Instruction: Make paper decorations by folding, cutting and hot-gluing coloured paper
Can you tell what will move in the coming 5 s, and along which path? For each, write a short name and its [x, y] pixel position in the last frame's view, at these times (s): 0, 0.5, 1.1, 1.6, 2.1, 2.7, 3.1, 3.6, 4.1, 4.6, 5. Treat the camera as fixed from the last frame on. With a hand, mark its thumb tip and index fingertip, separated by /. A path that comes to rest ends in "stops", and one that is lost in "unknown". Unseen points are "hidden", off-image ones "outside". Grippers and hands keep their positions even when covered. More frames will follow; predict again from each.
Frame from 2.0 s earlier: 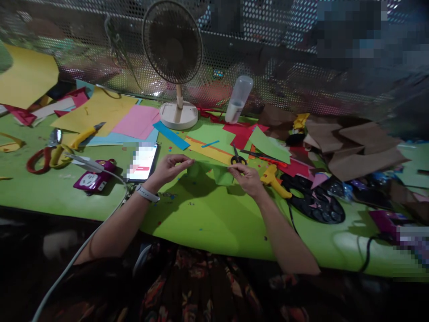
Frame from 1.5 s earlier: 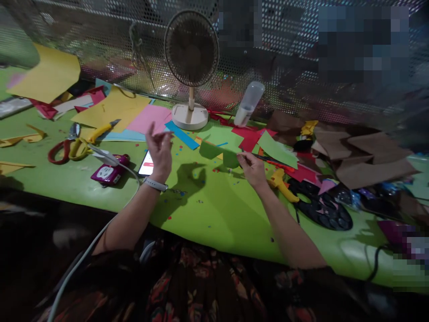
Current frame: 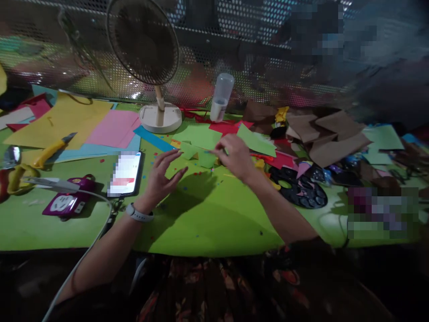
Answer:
thin blue paper strip: [209, 152] [200, 180] [188, 184] [179, 175] [189, 182] stops
small black-handled scissors: [225, 157] [225, 157] [230, 157] [220, 173] [204, 196] [212, 191] [213, 196] stops
left hand: [186, 172]/[183, 154] [198, 184]/[197, 186] [194, 180]/[192, 179] [185, 168]/[183, 170] [194, 177]/[193, 181] [192, 181]/[195, 179] [194, 184]/[199, 184] stops
right hand: [210, 147]/[214, 150] [220, 162]/[221, 163] [230, 163]/[234, 159] [225, 187]/[225, 173] [207, 210]/[204, 207] [210, 205]/[219, 207] [210, 212]/[221, 209] stops

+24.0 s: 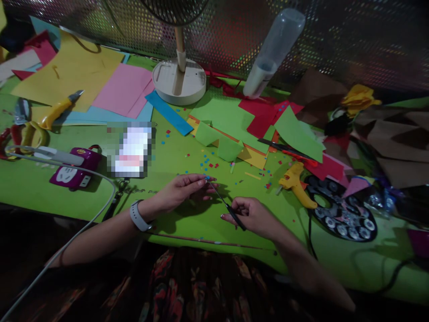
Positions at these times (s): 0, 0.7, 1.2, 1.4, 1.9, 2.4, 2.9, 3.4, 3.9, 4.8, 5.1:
notched light green paper piece: [219, 142] [219, 142] [219, 142] [219, 142] [219, 142] [219, 142] [219, 142] [219, 142] [219, 142] [224, 122] [213, 118]
small black-handled scissors: [229, 207] [229, 205] [229, 207] [229, 208] [229, 208] [231, 206] [257, 183] [269, 162] [261, 154] [264, 160] [264, 160]
left hand: [207, 182]/[216, 181] [206, 182]/[213, 180] [206, 181]/[214, 180] [207, 183]/[214, 182] [208, 183]/[216, 182] [207, 186]/[213, 186] [206, 178]/[206, 181] [232, 198]/[227, 199] [258, 205]/[260, 196] [204, 126]/[198, 127] [189, 120]/[179, 126]
right hand: [219, 221]/[234, 217] [220, 218]/[235, 215] [221, 221]/[236, 217] [220, 223]/[237, 218] [219, 222]/[234, 218] [222, 220]/[235, 215] [245, 194]/[251, 194] [261, 166]/[270, 172] [257, 156]/[267, 157] [261, 161]/[261, 162] [243, 179]/[240, 178]

